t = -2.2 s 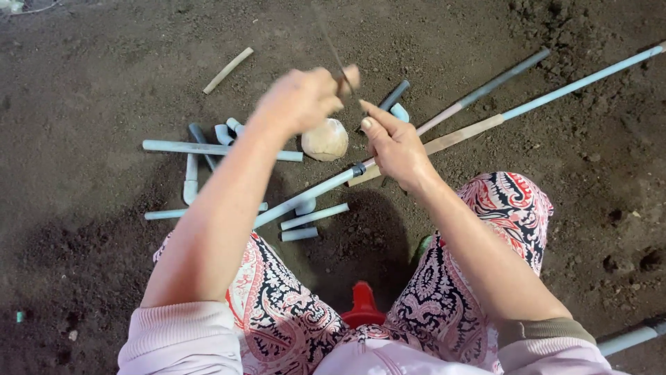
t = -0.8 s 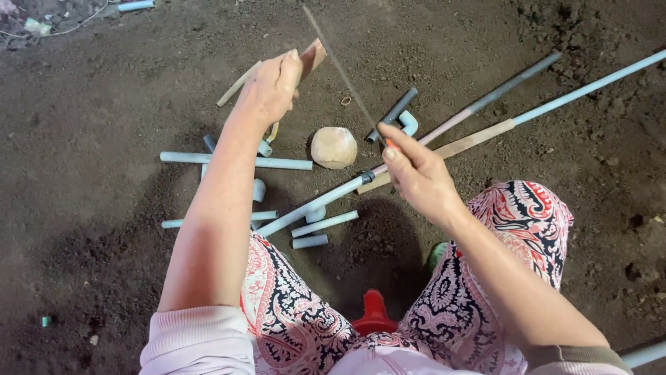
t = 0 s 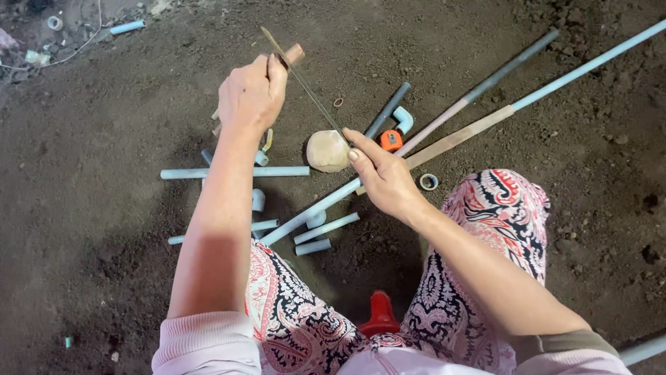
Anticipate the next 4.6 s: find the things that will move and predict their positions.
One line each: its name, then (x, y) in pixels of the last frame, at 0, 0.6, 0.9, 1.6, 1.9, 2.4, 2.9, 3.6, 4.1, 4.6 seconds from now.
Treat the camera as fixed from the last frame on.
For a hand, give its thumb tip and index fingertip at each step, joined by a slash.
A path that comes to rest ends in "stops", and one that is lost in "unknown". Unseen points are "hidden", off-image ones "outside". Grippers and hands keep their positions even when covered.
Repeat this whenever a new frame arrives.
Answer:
small hand saw with black handle: (316, 101) (314, 95) (319, 80) (316, 80) (314, 78) (316, 81) (320, 90) (324, 72) (337, 76) (643, 65)
short tan pipe with dark mark: (259, 89) (262, 94) (278, 99) (273, 97) (274, 96) (275, 96) (268, 93) (293, 107) (306, 114) (93, 156)
left hand: (272, 59)/(269, 86) (278, 59)/(280, 86) (299, 68)/(294, 93) (292, 61)/(291, 83) (296, 60)/(296, 86) (296, 60)/(299, 85) (280, 56)/(282, 80) (312, 71)/(307, 99) (332, 84)/(323, 104) (131, 170)/(138, 157)
right hand: (353, 154)/(347, 131) (345, 146)/(339, 125) (343, 134)/(342, 110) (343, 135)/(340, 112) (342, 130)/(339, 107) (344, 132)/(342, 109) (349, 138)/(345, 118) (348, 125)/(348, 103) (362, 123)/(358, 105) (524, 111)/(533, 105)

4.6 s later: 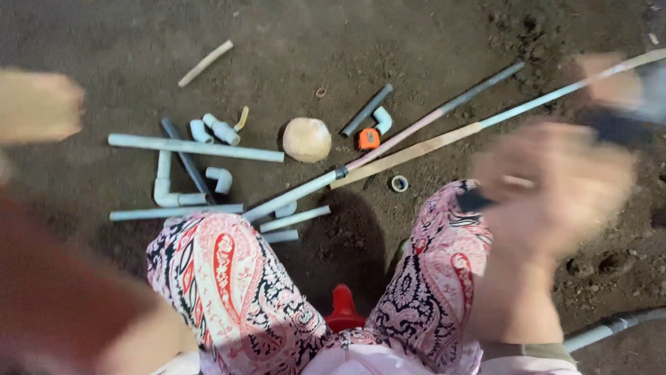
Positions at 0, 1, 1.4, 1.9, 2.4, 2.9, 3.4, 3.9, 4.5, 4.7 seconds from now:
small hand saw with black handle: (637, 112) (309, 103) (312, 105) (319, 98) (325, 92) (326, 88) (332, 81) (330, 81) (332, 84) (325, 93)
short tan pipe with dark mark: (26, 106) (245, 96) (254, 95) (263, 95) (275, 94) (278, 94) (299, 113) (295, 102) (298, 102) (273, 89)
left hand: (75, 130)/(85, 115) (272, 83)/(266, 82) (279, 86)/(272, 80) (290, 88)/(285, 81) (306, 91)/(294, 82) (309, 85)/(292, 84) (327, 105)/(314, 100) (322, 84)/(317, 95) (333, 85)/(328, 95) (297, 70)/(288, 81)
right hand: (529, 135)/(537, 131) (343, 159)/(335, 135) (347, 155)/(338, 133) (350, 149)/(343, 128) (355, 145)/(347, 123) (359, 142)/(350, 121) (365, 136)/(358, 116) (361, 137)/(354, 118) (360, 137)/(352, 118) (354, 147)/(348, 129)

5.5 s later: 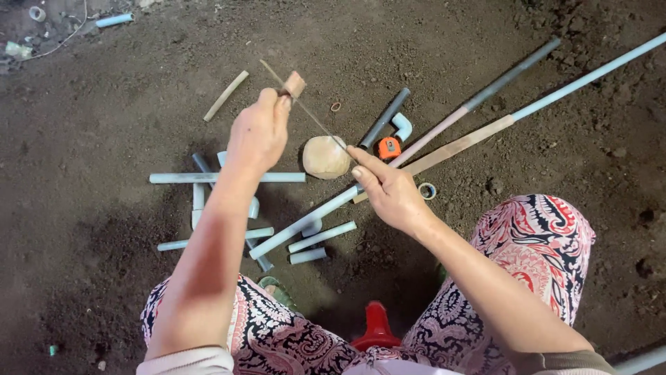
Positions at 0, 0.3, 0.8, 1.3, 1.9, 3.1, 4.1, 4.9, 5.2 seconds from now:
small hand saw with black handle: (315, 120) (321, 120) (320, 122) (317, 121) (316, 124) (315, 134) (315, 122) (321, 108) (322, 114)
short tan pipe with dark mark: (264, 123) (294, 149) (274, 134) (276, 135) (262, 123) (248, 117) (266, 123) (292, 140) (283, 132)
left hand: (285, 103)/(279, 111) (326, 133)/(317, 137) (306, 122)/(296, 129) (311, 123)/(304, 130) (286, 108)/(279, 112) (258, 88)/(259, 97) (287, 99)/(284, 105) (311, 110)/(308, 121) (300, 107)/(307, 121)
right hand: (355, 169)/(350, 149) (358, 165)/(353, 145) (356, 168)/(350, 148) (354, 171)/(349, 150) (355, 174)/(350, 151) (354, 182)/(348, 155) (352, 170)/(348, 145) (357, 159)/(351, 134) (359, 164)/(350, 141)

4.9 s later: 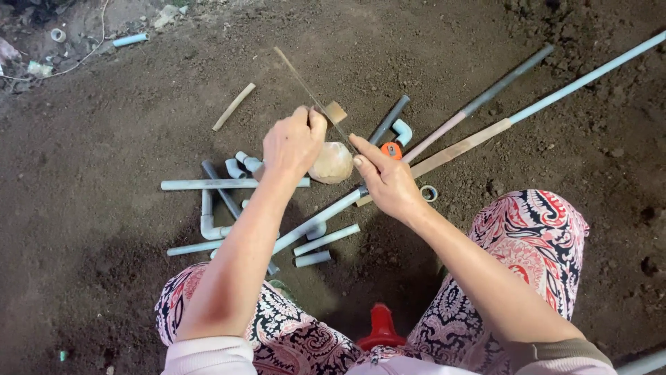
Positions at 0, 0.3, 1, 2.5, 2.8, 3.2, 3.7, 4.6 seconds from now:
small hand saw with black handle: (323, 110) (323, 116) (347, 113) (319, 120) (316, 112) (316, 124) (332, 108) (395, 158)
short tan pipe with dark mark: (296, 143) (287, 135) (296, 140) (283, 132) (298, 148) (281, 138) (315, 154) (272, 156)
left hand: (313, 114)/(310, 125) (303, 111)/(309, 124) (315, 106)/(325, 125) (289, 109)/(304, 127) (320, 127)/(326, 152) (286, 102)/(298, 128) (347, 137)/(336, 147) (288, 165)/(313, 131)
right hand: (357, 158)/(351, 135) (359, 162)/(351, 141) (367, 150)/(361, 134) (357, 167)/(351, 145) (356, 162)/(351, 140) (358, 169)/(351, 145) (366, 153)/(360, 132) (388, 175)/(390, 169)

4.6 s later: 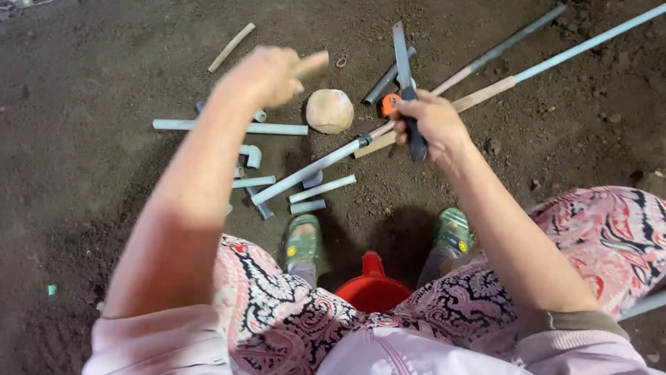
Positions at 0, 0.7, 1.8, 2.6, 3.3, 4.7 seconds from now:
small hand saw with black handle: (407, 89) (352, 133) (349, 127) (337, 101) (341, 103) (330, 95)
short tan pipe with dark mark: (279, 77) (295, 121) (308, 114) (308, 114) (311, 114) (311, 120)
left hand: (296, 87)/(323, 53) (307, 119)/(304, 117) (324, 113)/(320, 108) (322, 113)/(319, 109) (330, 119)/(314, 109) (330, 135)/(314, 113)
right hand: (398, 107)/(399, 102) (372, 174)/(372, 165) (369, 159)/(366, 153) (356, 135)/(356, 132) (360, 134)/(358, 129) (349, 119)/(349, 116)

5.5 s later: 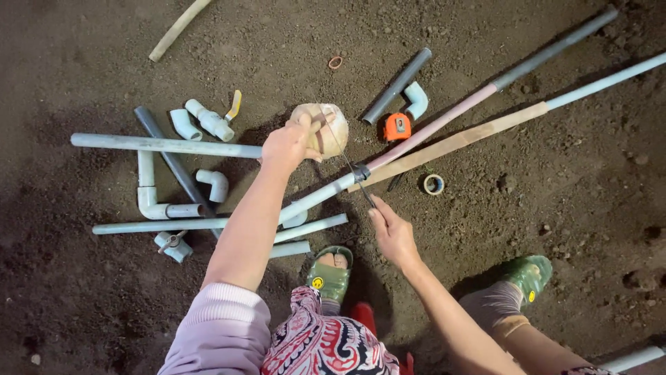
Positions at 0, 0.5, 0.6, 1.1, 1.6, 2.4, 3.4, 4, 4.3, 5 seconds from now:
small hand saw with black handle: (350, 166) (325, 116) (320, 109) (337, 141) (350, 166) (323, 116) (345, 164) (350, 169) (341, 145) (346, 166)
left hand: (320, 159)/(301, 129) (319, 158)/(302, 129) (317, 158)/(301, 129) (323, 159)/(300, 134) (324, 161)/(298, 139) (315, 158)/(301, 136) (325, 149)/(307, 115) (321, 148)/(316, 129) (323, 145)/(303, 128) (326, 146)/(310, 108)
right hand: (372, 213)/(371, 199) (348, 163)/(347, 152) (340, 143)/(340, 134) (356, 187)/(358, 175) (369, 212)/(369, 198) (340, 161)/(344, 151) (361, 211)/(364, 196) (369, 225)/(372, 211) (358, 191)/(360, 180) (361, 211)/(365, 198)

